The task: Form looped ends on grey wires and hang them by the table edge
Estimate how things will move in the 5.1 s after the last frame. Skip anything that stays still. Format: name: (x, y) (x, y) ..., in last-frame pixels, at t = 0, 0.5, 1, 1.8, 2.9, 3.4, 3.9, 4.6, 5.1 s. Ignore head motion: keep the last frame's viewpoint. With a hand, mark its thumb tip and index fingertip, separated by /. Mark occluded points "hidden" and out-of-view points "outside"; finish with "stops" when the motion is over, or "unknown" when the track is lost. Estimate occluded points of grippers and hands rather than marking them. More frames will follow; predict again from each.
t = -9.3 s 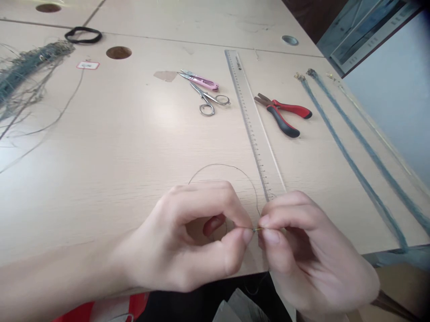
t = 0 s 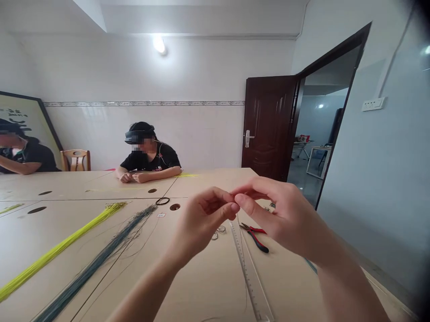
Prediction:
thin grey wire: (234, 200) (226, 208) (223, 207) (223, 210) (195, 193) (199, 196) (191, 194) (209, 205) (211, 210)
clear plastic ruler: (249, 271) (249, 271) (249, 271) (249, 271) (249, 271) (249, 271) (256, 228) (245, 206) (243, 208)
left hand: (242, 204)/(237, 207) (232, 211)/(229, 210) (228, 210)/(227, 222) (224, 212)/(223, 226) (198, 196)/(198, 210) (200, 201)/(200, 218) (193, 197)/(191, 211) (209, 207)/(211, 216) (213, 216)/(215, 221)
right hand: (239, 196)/(231, 202) (232, 201)/(231, 213) (228, 199)/(225, 207) (228, 212)/(228, 216) outside unknown

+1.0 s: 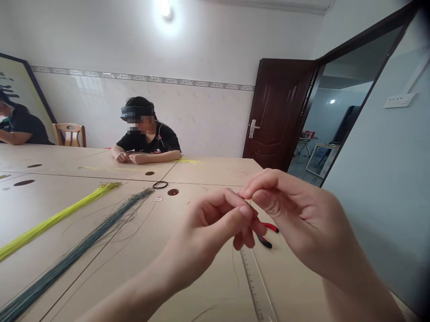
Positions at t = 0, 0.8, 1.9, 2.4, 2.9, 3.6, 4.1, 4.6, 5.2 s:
thin grey wire: (246, 202) (242, 205) (209, 179) (215, 185) (203, 180) (228, 199) (235, 208) stops
clear plastic ruler: (254, 277) (254, 277) (254, 277) (254, 277) (311, 243) (323, 214) hidden hidden hidden
left hand: (252, 207)/(251, 225) (244, 209)/(242, 227) (212, 185)/(212, 206) (216, 192)/(216, 219) (205, 185)/(202, 207) (228, 202)/(234, 218) (237, 217)/(245, 228) (241, 222)/(251, 238) (243, 219)/(252, 231)
right hand: (255, 192)/(248, 202) (252, 210)/(250, 215) outside unknown

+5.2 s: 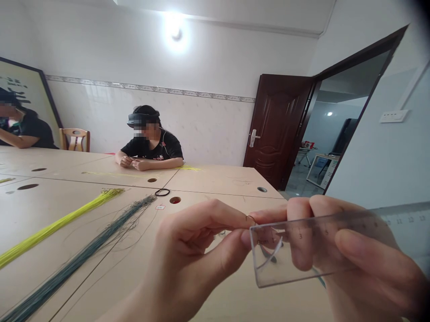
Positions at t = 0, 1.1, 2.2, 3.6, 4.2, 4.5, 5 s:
thin grey wire: (251, 221) (250, 221) (227, 199) (240, 211) (249, 211) (255, 219) (258, 229)
clear plastic ruler: hidden hidden (250, 250) (243, 239) stops
left hand: (257, 232)/(267, 244) (256, 233)/(264, 245) (241, 199)/(242, 207) (233, 219)/(235, 228) (234, 212)/(244, 223) (239, 223)/(251, 230) (251, 224)/(257, 243)
right hand: (334, 233)/(356, 276) (331, 237)/(334, 265) (236, 238)/(249, 252) (243, 213)/(241, 218) (266, 210)/(257, 217) (262, 222)/(257, 224) (265, 237)/(259, 234)

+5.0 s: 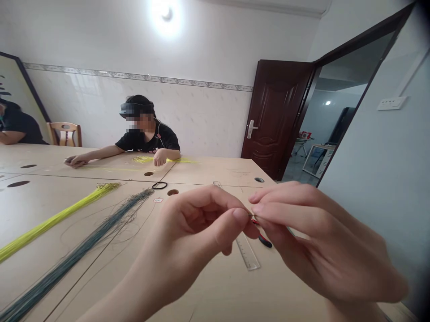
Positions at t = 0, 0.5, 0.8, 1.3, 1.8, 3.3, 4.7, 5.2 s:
thin grey wire: (253, 217) (260, 221) (262, 225) (260, 223) (259, 221) (260, 226) stops
left hand: (247, 213)/(252, 232) (241, 220)/(251, 233) (248, 224)/(263, 238) (245, 224)/(255, 236) (236, 218)/(251, 227) (251, 224)/(263, 242) (246, 225)/(256, 242) (238, 223)/(252, 239)
right hand: (261, 225)/(254, 223) (259, 217)/(262, 236) (263, 218)/(268, 240) (262, 224)/(267, 238) (271, 225)/(267, 235) (265, 228)/(270, 248) (265, 229)/(268, 246) (264, 230)/(267, 245)

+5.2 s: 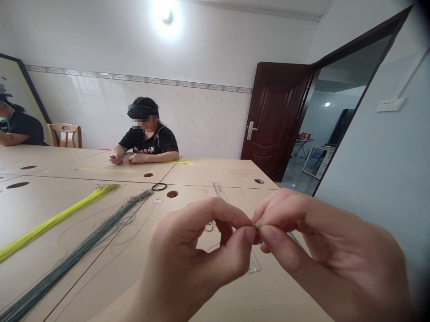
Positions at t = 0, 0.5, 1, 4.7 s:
right hand: (261, 232)/(264, 246) (263, 229)/(263, 246) (263, 231)/(266, 248) (229, 205)/(231, 202)

